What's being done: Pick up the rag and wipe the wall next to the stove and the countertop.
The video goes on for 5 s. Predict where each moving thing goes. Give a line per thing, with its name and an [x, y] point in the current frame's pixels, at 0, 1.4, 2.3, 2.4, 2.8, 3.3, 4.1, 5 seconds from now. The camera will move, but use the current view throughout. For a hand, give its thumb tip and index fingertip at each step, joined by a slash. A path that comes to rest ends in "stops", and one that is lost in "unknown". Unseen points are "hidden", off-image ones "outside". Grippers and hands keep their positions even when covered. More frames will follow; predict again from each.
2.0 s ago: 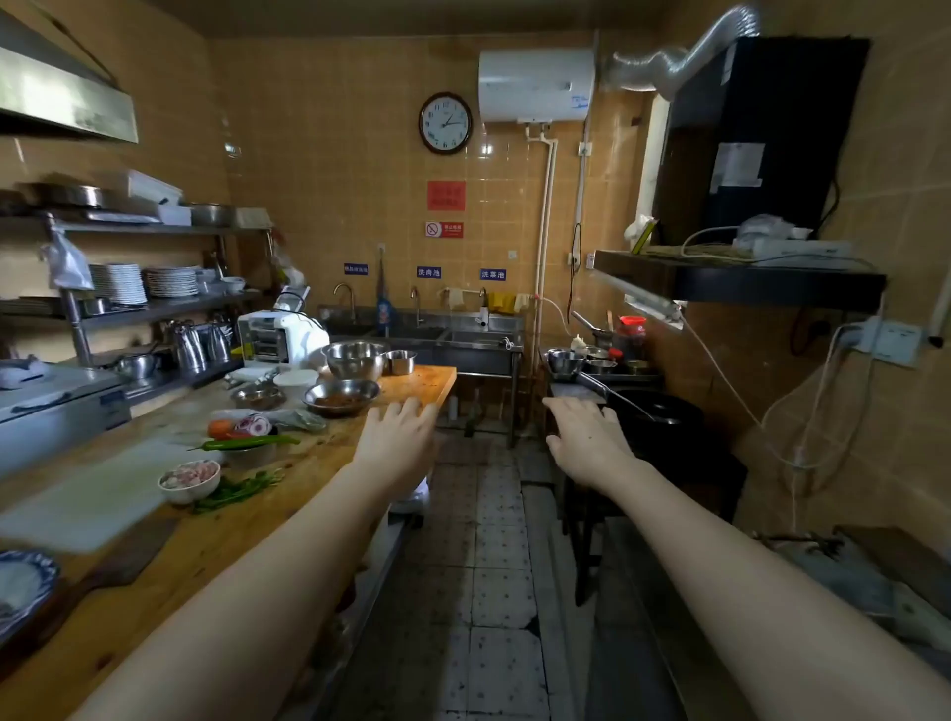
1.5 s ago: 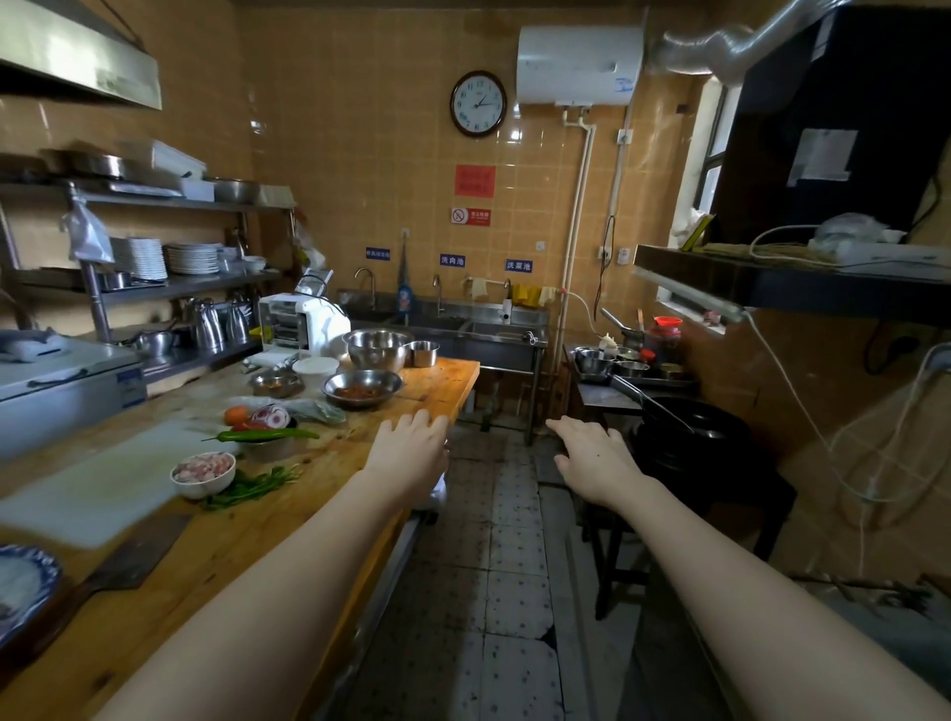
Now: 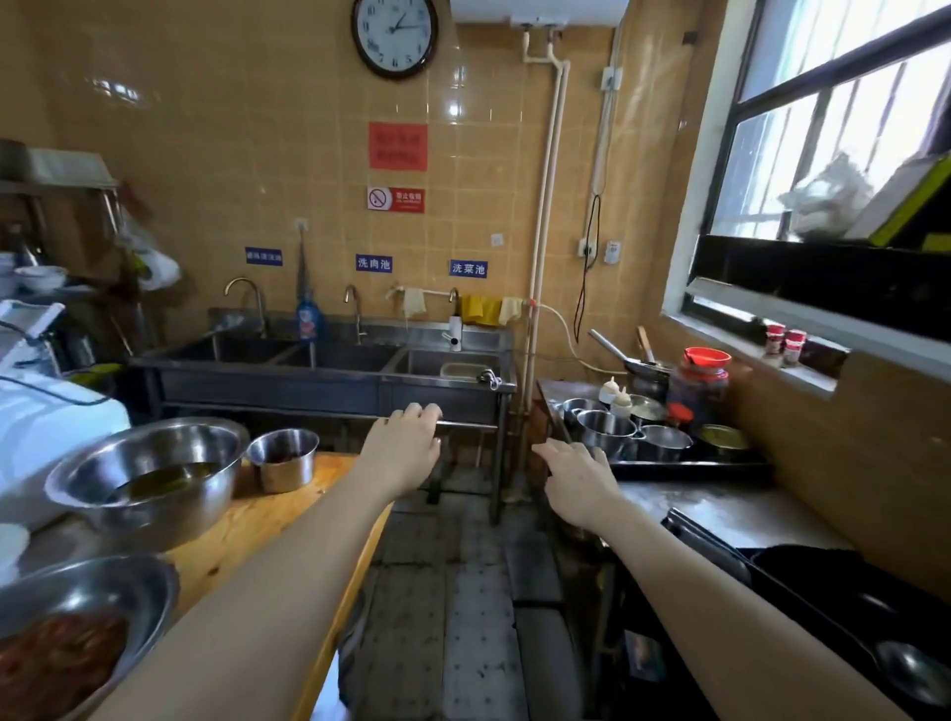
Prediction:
gray rag: [489, 379] [489, 379] [489, 379] [489, 379] [484, 375] [485, 377] [526, 381] [541, 440]
left hand: [438, 435]/[438, 413] [461, 345]/[460, 341] [458, 357]/[459, 356] [460, 359]/[460, 358] [464, 364]/[465, 363] [468, 362]/[469, 362] [513, 363]/[518, 364] [546, 408]/[555, 413]
right hand: [554, 477]/[533, 442] [504, 348]/[503, 344] [493, 361]/[492, 358] [492, 365]/[490, 362] [485, 378]/[485, 369] [487, 376]/[485, 370] [523, 375]/[530, 372] [531, 431]/[546, 432]

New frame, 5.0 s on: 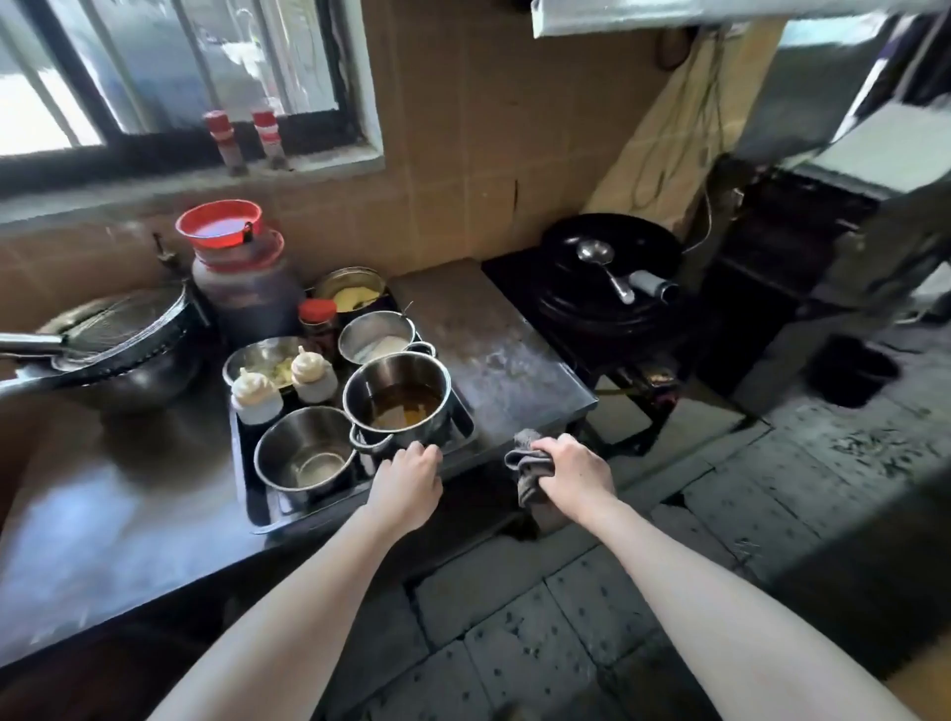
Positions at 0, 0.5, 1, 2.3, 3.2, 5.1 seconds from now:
gray rag: [528, 465] [614, 436] [606, 385] [528, 218] [503, 186] [456, 78]
left hand: [434, 470]/[436, 454] [520, 415]/[521, 403] [526, 352]/[528, 342] [472, 211]/[463, 203] [488, 197]/[475, 191] [455, 187]/[444, 183]
right hand: [544, 472]/[531, 447] [638, 441]/[621, 418] [623, 386]/[611, 368] [545, 209]/[527, 198] [515, 177]/[499, 170] [468, 68]/[450, 59]

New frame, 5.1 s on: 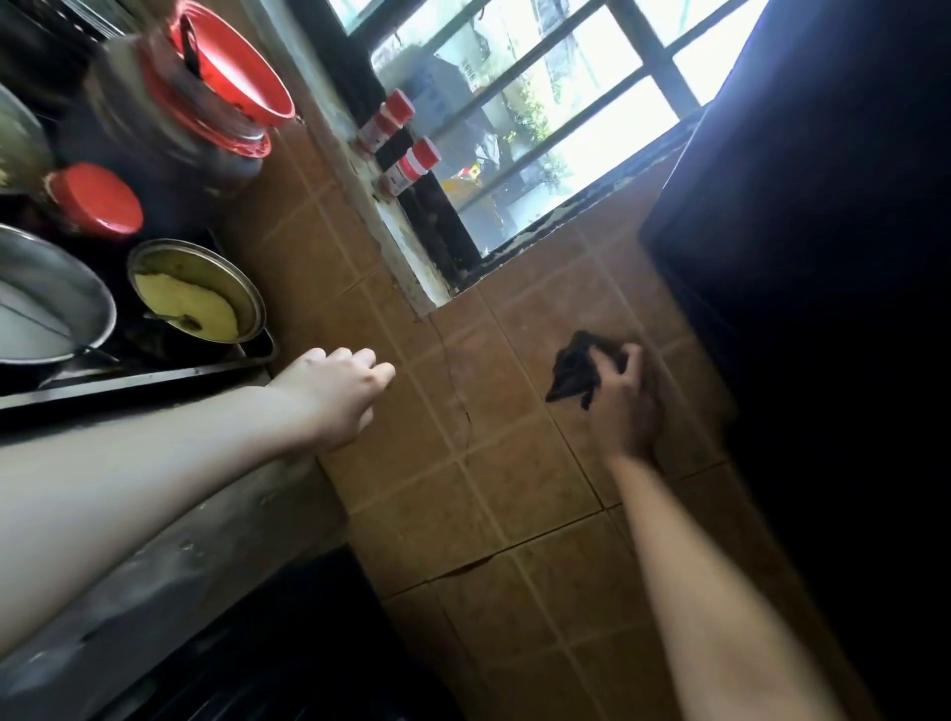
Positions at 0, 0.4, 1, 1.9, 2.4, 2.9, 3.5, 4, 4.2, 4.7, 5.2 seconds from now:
gray rag: [580, 370] [584, 392] [590, 424] [617, 510] [654, 597] [619, 694] [635, 612] [580, 558] [586, 506] [506, 502] [449, 477]

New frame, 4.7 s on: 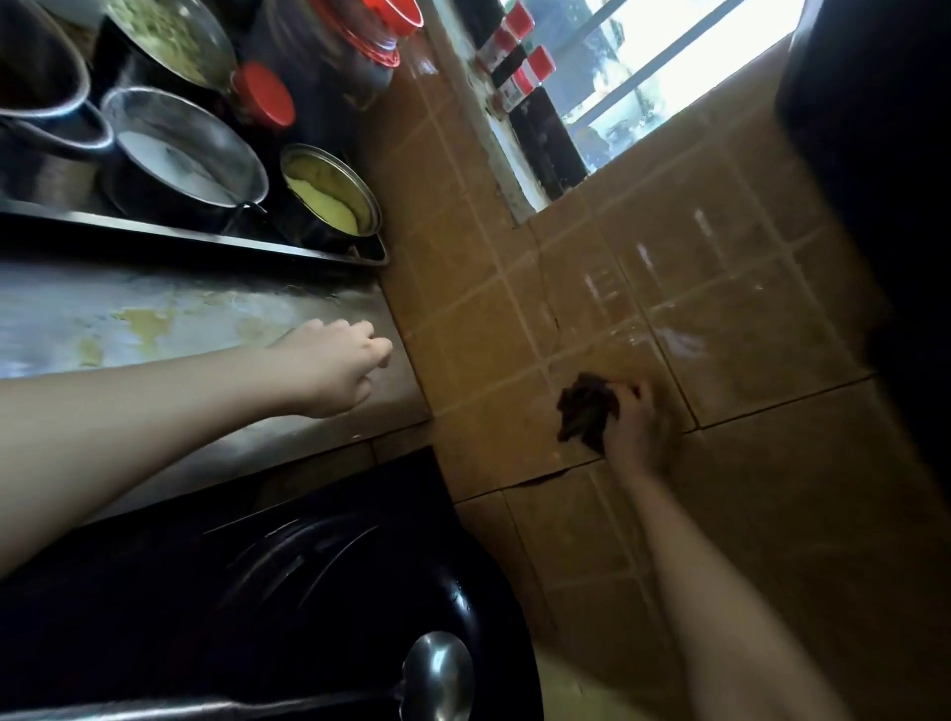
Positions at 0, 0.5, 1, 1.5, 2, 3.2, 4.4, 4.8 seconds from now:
gray rag: [585, 410] [529, 380] [566, 340] [542, 510] [590, 614] [781, 601] [524, 460] [495, 468]
left hand: [378, 366]/[391, 352] [366, 348]/[380, 336] [393, 339]/[405, 329] [414, 384]/[422, 371] [469, 464]/[476, 437] [540, 552]/[550, 524] [265, 344]/[295, 328] [237, 295]/[271, 287]
right hand: [617, 409]/[611, 388] [552, 377]/[551, 359] [596, 343]/[593, 319] [573, 508]/[565, 488] [611, 623]/[602, 582] [826, 629]/[824, 598] [558, 463]/[549, 442] [525, 480]/[522, 451]

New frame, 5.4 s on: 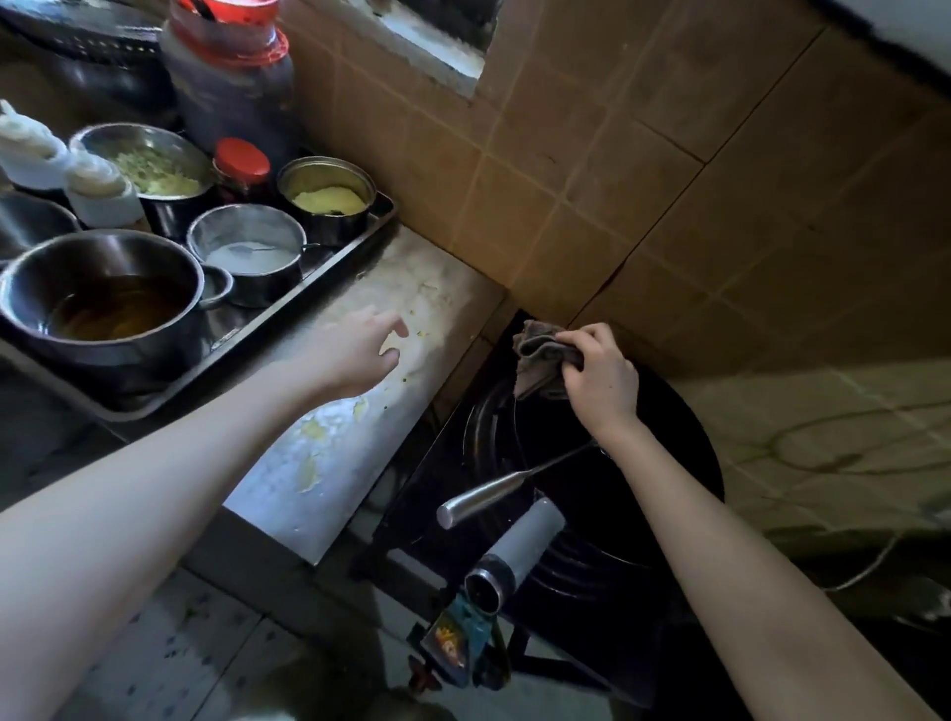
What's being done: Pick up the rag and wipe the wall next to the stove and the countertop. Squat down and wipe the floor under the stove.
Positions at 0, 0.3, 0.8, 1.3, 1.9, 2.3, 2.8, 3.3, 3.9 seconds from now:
gray rag: [542, 358] [563, 395] [704, 536] [724, 680] outside outside outside outside [763, 691]
left hand: [392, 342]/[402, 328] [423, 381]/[432, 361] [557, 465]/[564, 442] [620, 548]/[628, 525] [708, 600]/[713, 575] [806, 677]/[798, 645] [800, 696]/[798, 673] [810, 705]/[799, 677] [729, 678]/[725, 660]
right hand: [566, 357]/[560, 338] [591, 396]/[585, 371] [732, 543]/[731, 508] [756, 696]/[754, 661] outside outside outside outside [782, 694]/[772, 677]

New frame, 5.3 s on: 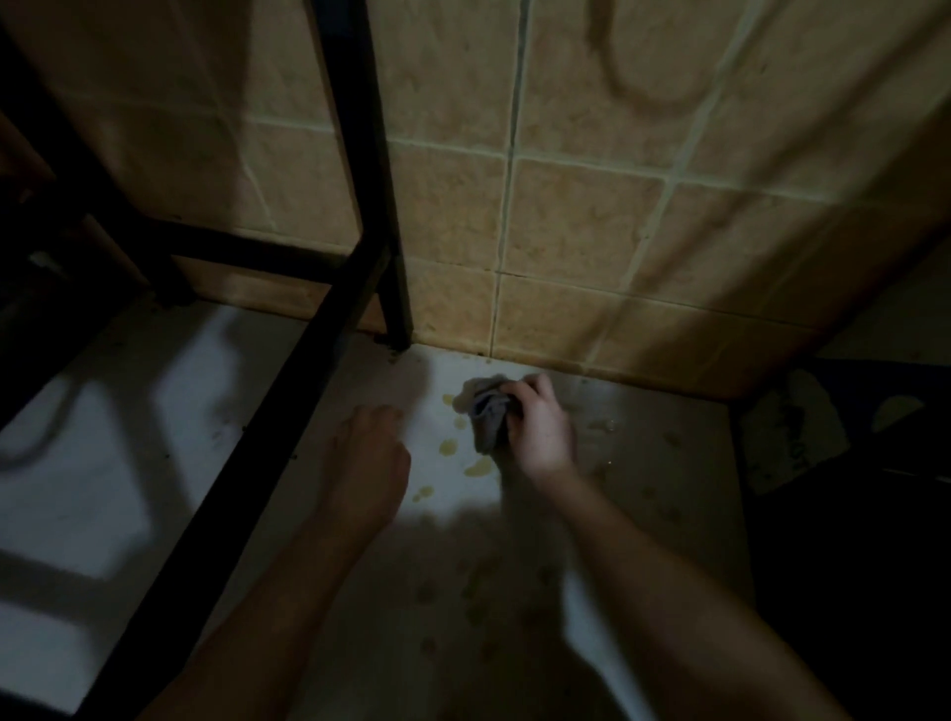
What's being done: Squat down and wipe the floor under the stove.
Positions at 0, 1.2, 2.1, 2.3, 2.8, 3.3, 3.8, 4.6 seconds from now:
gray rag: [490, 412] [492, 378] [464, 380] [509, 393] [654, 425] [582, 393] [604, 400] [643, 448]
left hand: [394, 433]/[396, 405] [401, 454]/[404, 435] [405, 459]/[410, 433] [424, 461]/[427, 438] [458, 469]/[465, 453] [456, 463]/[462, 444] [480, 460]/[488, 443] [504, 477]/[513, 443]
right hand: [511, 409]/[503, 385] [507, 392]/[507, 373] [474, 396]/[470, 378] [525, 404]/[518, 387] [663, 451]/[669, 432] [548, 411]/[562, 389] [611, 412]/[609, 397] [654, 472]/[649, 440]

